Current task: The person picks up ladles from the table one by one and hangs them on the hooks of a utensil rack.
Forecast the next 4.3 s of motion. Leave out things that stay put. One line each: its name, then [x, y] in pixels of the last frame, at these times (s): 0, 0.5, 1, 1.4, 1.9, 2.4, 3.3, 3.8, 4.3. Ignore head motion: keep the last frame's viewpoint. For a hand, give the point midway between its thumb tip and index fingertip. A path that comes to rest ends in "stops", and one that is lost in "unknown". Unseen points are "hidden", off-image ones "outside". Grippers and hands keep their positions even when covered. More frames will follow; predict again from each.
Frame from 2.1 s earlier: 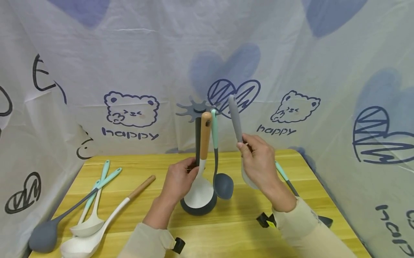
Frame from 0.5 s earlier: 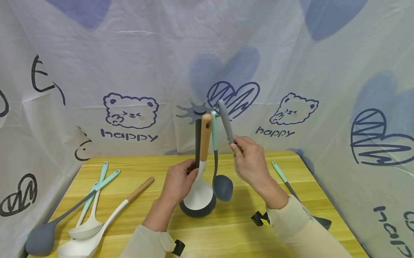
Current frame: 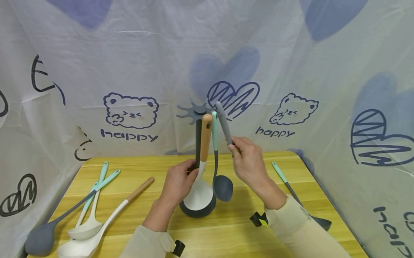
white ladle with gray handle: [230, 143] [227, 142] [224, 143] [224, 143] [220, 144] [220, 144] [218, 153] stops
right hand: [225, 141] [223, 142] [221, 143] [220, 142] [216, 146] [217, 145] [223, 151] [224, 151] [226, 152]

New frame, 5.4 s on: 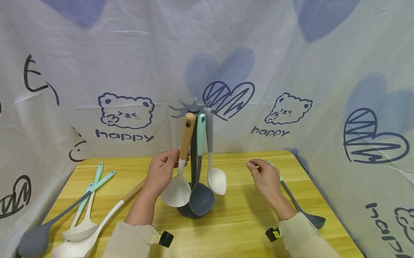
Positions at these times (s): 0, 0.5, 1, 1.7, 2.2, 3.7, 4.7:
dark ladle with mint handle: [291, 196] [291, 196] [288, 191] [289, 192] [288, 191] [254, 156] [233, 142]
left hand: [183, 149] [187, 162] [187, 163] stops
right hand: [244, 161] [255, 165] [273, 175] [279, 184] [278, 182] [246, 150] [227, 140]

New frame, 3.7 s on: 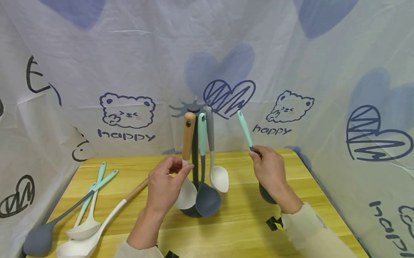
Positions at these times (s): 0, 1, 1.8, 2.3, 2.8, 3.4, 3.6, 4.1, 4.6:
dark ladle with mint handle: [255, 155] [234, 141] [229, 140] [224, 141] [218, 142] [215, 143] stops
right hand: [247, 149] [228, 139] [223, 139] [220, 141] [215, 141] [213, 142] [208, 147] [197, 157] [193, 158]

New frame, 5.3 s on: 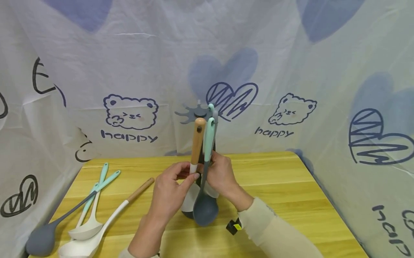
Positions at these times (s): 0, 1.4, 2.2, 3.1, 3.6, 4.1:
white ladle with wooden handle: [193, 166] [205, 162] stops
left hand: [195, 168] [200, 172] [176, 175] [116, 191] [119, 206] [123, 208]
right hand: [199, 161] [215, 150] [209, 153] stops

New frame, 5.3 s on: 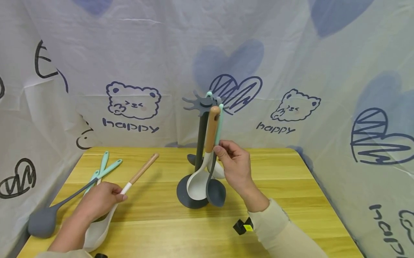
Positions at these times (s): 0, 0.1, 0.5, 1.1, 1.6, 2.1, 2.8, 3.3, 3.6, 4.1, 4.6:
white spouted ladle with wooden handle: [120, 196] [121, 194] [129, 187] [141, 177] [151, 175] [164, 172] [179, 166] [179, 163] [180, 157] [184, 154] [191, 152]
left hand: [130, 193] [131, 190] [138, 183] [149, 173] [159, 175] [171, 175] [183, 171] [182, 168] [184, 163] [187, 158] [193, 158]

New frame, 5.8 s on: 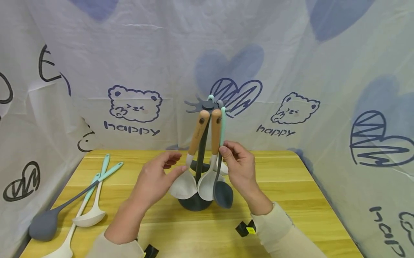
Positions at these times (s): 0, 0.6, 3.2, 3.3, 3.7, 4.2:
gray turner with mint handle: [76, 197] [76, 197] [79, 194] [79, 193] [83, 190] [91, 177]
left hand: [183, 159] [134, 166] [93, 185] [93, 184] [94, 179] [101, 171]

